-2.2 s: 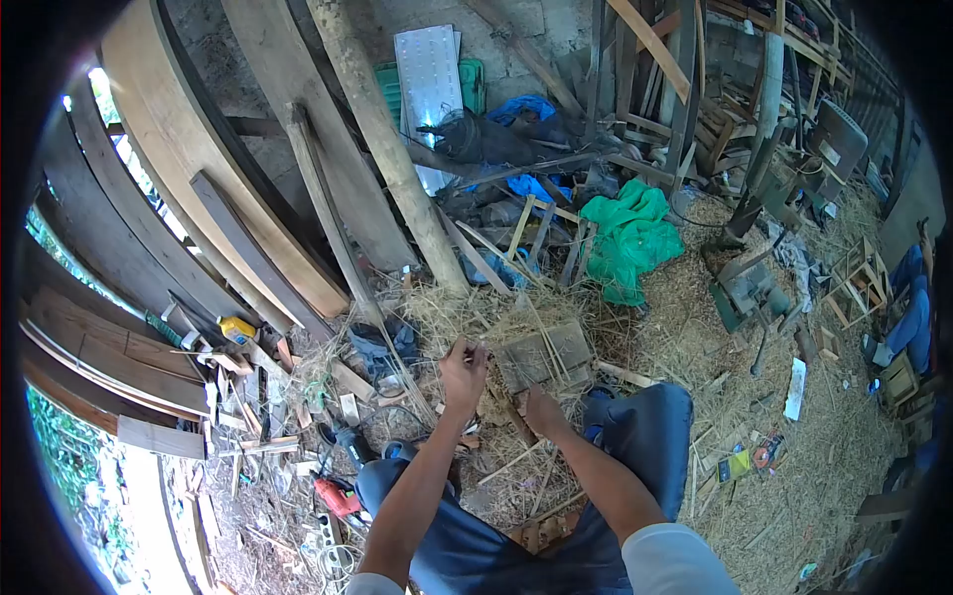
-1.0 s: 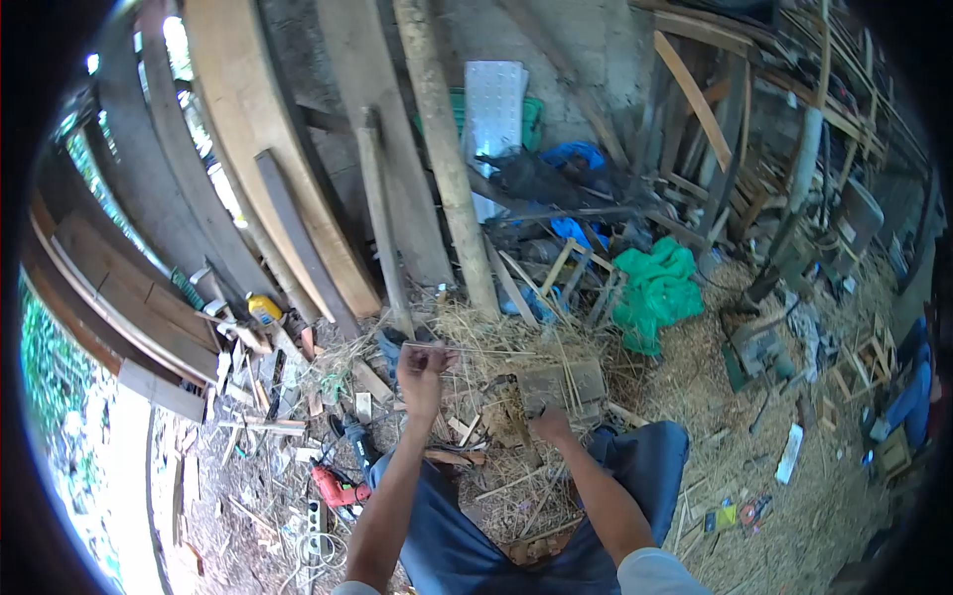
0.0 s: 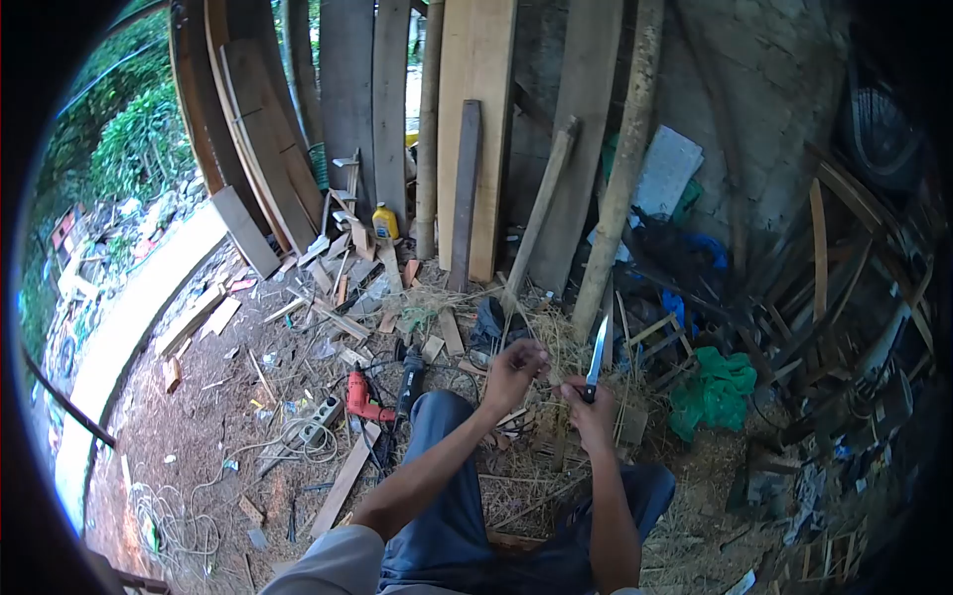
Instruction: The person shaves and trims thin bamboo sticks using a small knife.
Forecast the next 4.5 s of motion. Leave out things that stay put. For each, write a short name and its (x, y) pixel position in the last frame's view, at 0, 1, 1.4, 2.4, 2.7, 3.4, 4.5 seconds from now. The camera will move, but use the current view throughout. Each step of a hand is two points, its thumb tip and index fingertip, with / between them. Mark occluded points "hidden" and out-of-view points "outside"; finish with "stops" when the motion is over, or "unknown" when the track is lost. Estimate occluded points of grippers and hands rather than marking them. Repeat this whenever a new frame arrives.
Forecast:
small knife with black handle: (594, 372) (588, 345) (580, 351) (636, 341) (600, 338) (672, 326) (638, 338)
thin bamboo stick: (533, 373) (571, 345) (589, 337) (619, 325) (604, 323) (602, 325) (607, 318)
left hand: (543, 354)/(543, 348) (563, 345)/(568, 344) (566, 342)/(569, 342) (583, 343)/(590, 339) (568, 346)/(570, 339) (555, 346)/(561, 345) (567, 345)/(568, 343)
right hand: (565, 387)/(565, 383) (590, 338)/(588, 337) (581, 346)/(576, 345) (631, 325)/(622, 329) (600, 328)/(589, 332) (672, 301)/(663, 306) (639, 330)/(627, 331)

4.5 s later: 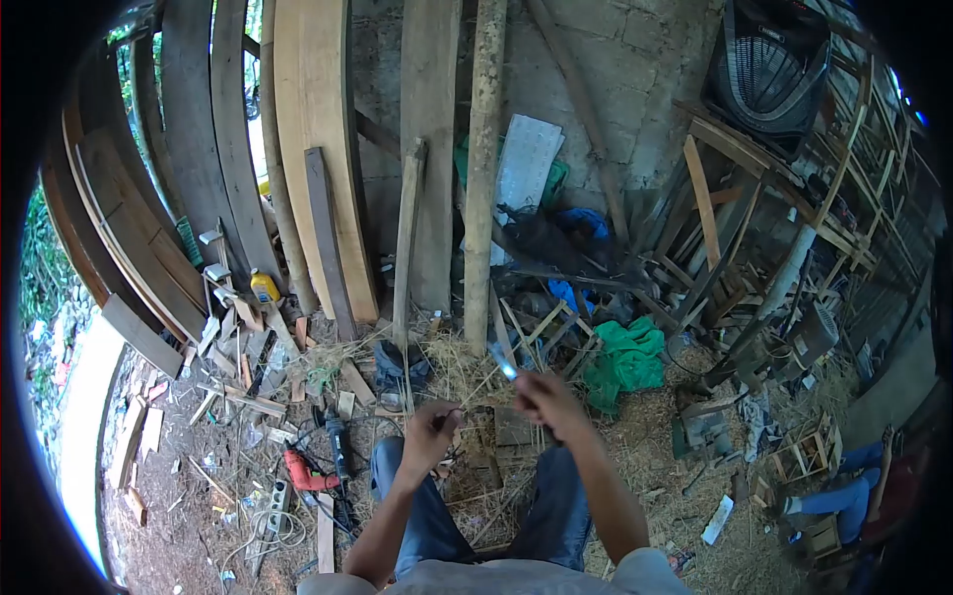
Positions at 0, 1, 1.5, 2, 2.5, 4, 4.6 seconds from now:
small knife with black handle: (521, 388) (502, 383) (523, 377) (532, 344) (484, 400) (491, 411) (550, 367)
thin bamboo stick: (487, 378) (455, 382) (438, 374) (478, 385) (489, 379) (507, 384) (487, 371)
left hand: (457, 415)/(457, 411) (453, 374)/(452, 370) (390, 365)/(396, 369) (463, 425)/(470, 431) (467, 410)/(471, 408) (482, 420)/(489, 437) (465, 406)/(478, 414)
right hand: (521, 383)/(509, 383) (484, 388)/(485, 383) (504, 386)/(505, 386) (516, 337)/(513, 346) (482, 398)/(474, 399) (510, 398)/(507, 400) (549, 359)/(537, 355)

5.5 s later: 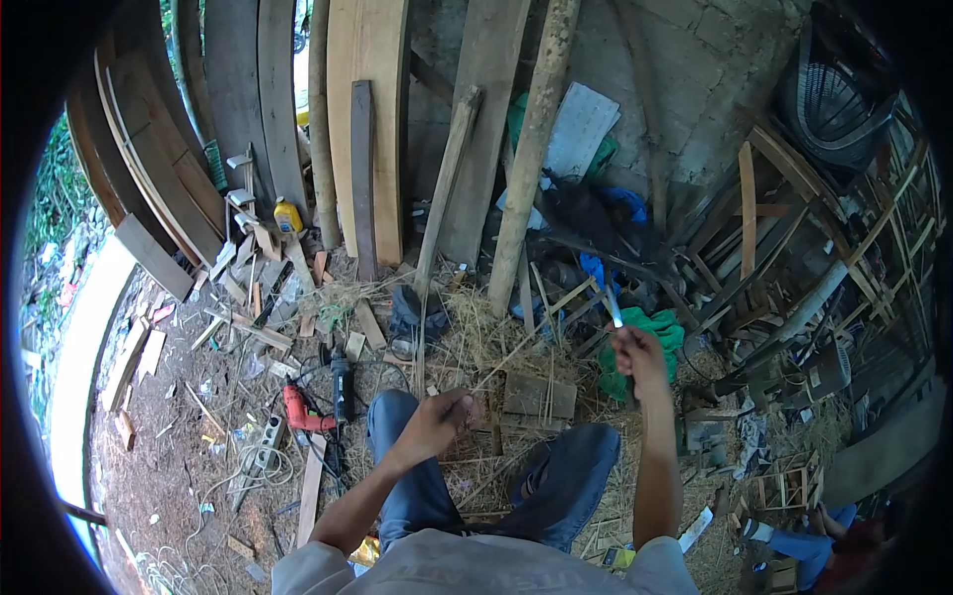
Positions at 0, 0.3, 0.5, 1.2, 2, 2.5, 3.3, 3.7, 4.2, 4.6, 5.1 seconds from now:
small knife with black handle: (621, 336) (509, 395) (533, 381) (497, 401) (512, 393) (521, 401) (526, 388) (535, 380) (503, 403) (515, 402) (534, 389)
thin bamboo stick: (502, 364) (528, 374) (512, 391) (516, 377) (512, 370) (529, 380) (519, 373) (520, 394) (530, 380) (534, 385) (523, 378)
left hand: (471, 400)/(476, 409) (492, 404)/(497, 417) (484, 414)/(489, 430) (481, 407)/(485, 419) (478, 406)/(488, 415) (489, 420)/(492, 432) (483, 409)/(491, 424) (482, 424)/(484, 442) (490, 420)/(496, 433) (497, 423)/(499, 434) (486, 413)/(488, 415)
right hand: (620, 334)/(613, 331) (514, 395)/(505, 397) (534, 378)/(524, 379) (505, 395)/(497, 396) (513, 395)/(498, 383) (514, 399)/(503, 396) (521, 386)/(508, 381) (530, 381)/(522, 389) (507, 405)/(493, 400) (516, 402)/(508, 406) (534, 383)/(521, 379)

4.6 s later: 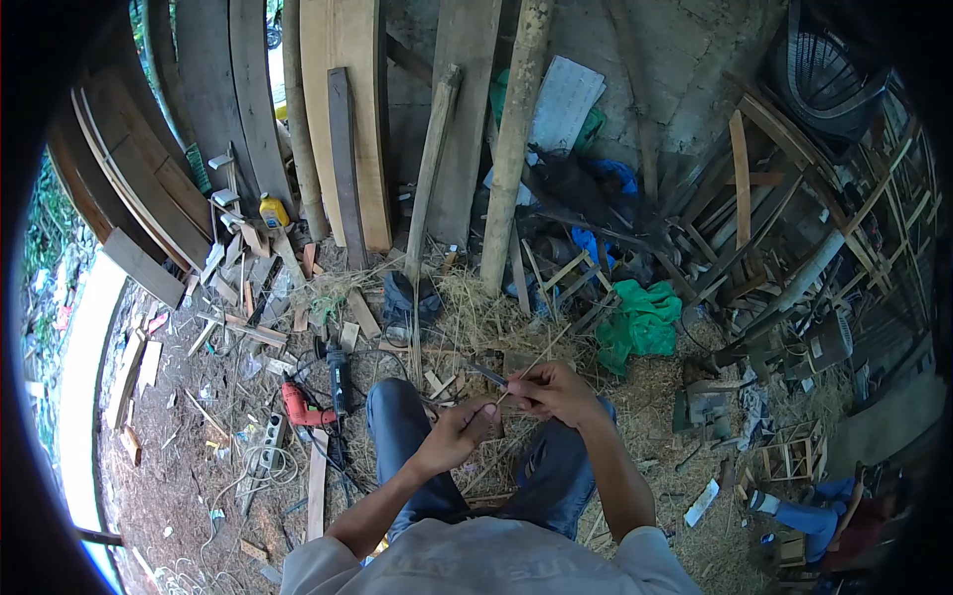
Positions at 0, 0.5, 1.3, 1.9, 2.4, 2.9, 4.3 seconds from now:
small knife with black handle: (511, 387) (530, 372) (532, 373) (621, 328) (541, 363) (530, 375) (576, 336)
thin bamboo stick: (530, 367) (518, 361) (532, 361) (509, 369) (531, 367) (535, 359) (522, 370)
left hand: (493, 410)/(496, 420) (482, 400)/(484, 401) (492, 400)/(495, 405) (473, 413)/(477, 413) (495, 407)/(497, 406) (502, 396)/(507, 404) (479, 411)/(486, 425)
right hand: (513, 387)/(504, 390) (530, 365)/(516, 362) (535, 362)/(521, 357) (617, 315)/(605, 318) (540, 359)/(528, 365) (530, 372)/(520, 368) (583, 331)/(566, 336)

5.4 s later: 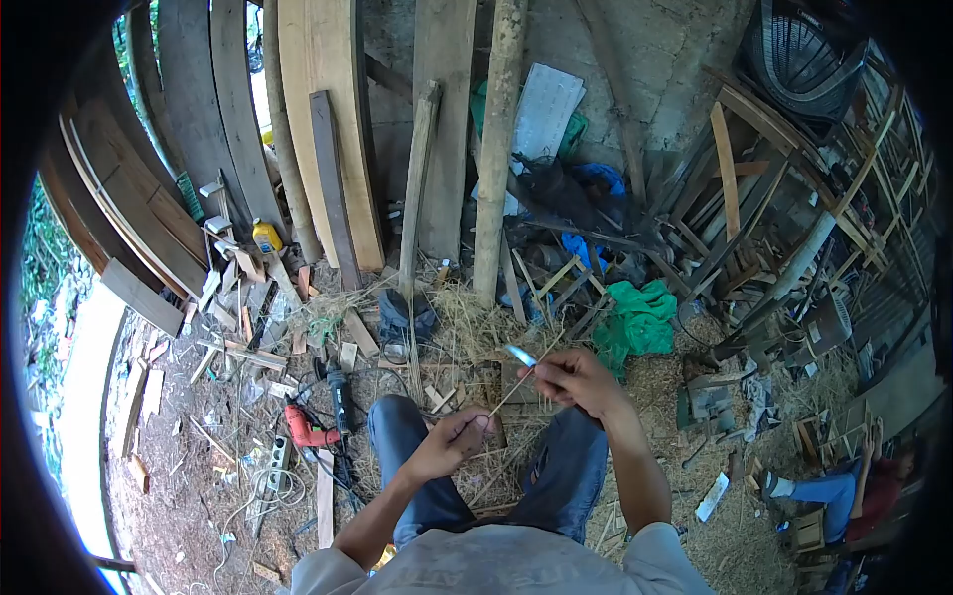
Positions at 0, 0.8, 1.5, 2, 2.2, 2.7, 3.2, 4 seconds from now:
small knife with black handle: (542, 370) (558, 362) (566, 353) (626, 337) (607, 328) (511, 367) (481, 361) (493, 361)
thin bamboo stick: (524, 376) (528, 382) (496, 371) (497, 391) (500, 365) (436, 339) (397, 347) (459, 358)
left hand: (484, 421)/(492, 431) (482, 428)/(487, 432) (459, 418)/(462, 425) (465, 429)/(468, 423) (467, 410)/(469, 408) (448, 356)/(452, 352) (377, 341)/(381, 340) (441, 390)/(444, 389)
right hand: (540, 368)/(525, 374) (553, 362)/(535, 363) (572, 333)/(554, 338) (637, 292)/(622, 300) (608, 310)/(595, 322) (499, 366)/(496, 369) (463, 368)/(465, 369) (485, 356)/(475, 350)

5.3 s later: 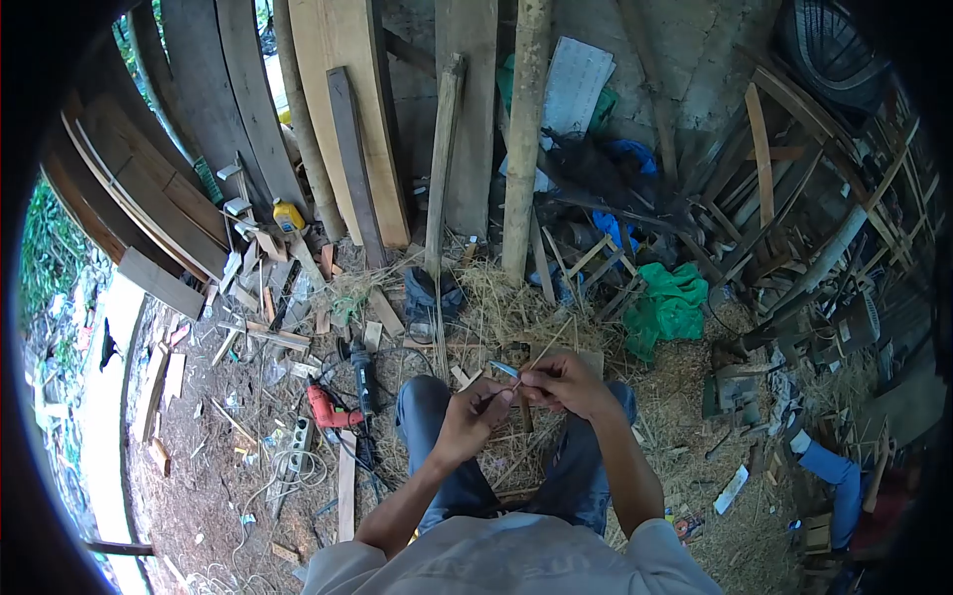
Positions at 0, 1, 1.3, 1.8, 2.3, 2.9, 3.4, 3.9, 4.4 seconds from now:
small knife with black handle: (524, 378) (528, 369) (615, 312) (527, 373) (539, 369) (571, 348) (529, 384) (525, 378) (537, 380)
thin bamboo stick: (538, 358) (532, 354) (513, 372) (530, 363) (536, 364) (507, 354) (522, 361) (538, 363) (540, 366)
left hand: (508, 395)/(512, 395) (504, 393)/(506, 397) (483, 406)/(488, 411) (497, 398)/(503, 403) (503, 404)/(501, 402) (482, 388)/(490, 398) (496, 392)/(504, 399) (499, 402)/(500, 400) (503, 407)/(503, 400)
right hand: (526, 378)/(517, 381) (526, 368)/(520, 374) (613, 303)/(600, 307) (525, 374)/(514, 381) (539, 368)/(529, 375) (566, 346)/(555, 348) (531, 377)/(515, 367) (522, 377)/(506, 380) (531, 381)/(514, 380)

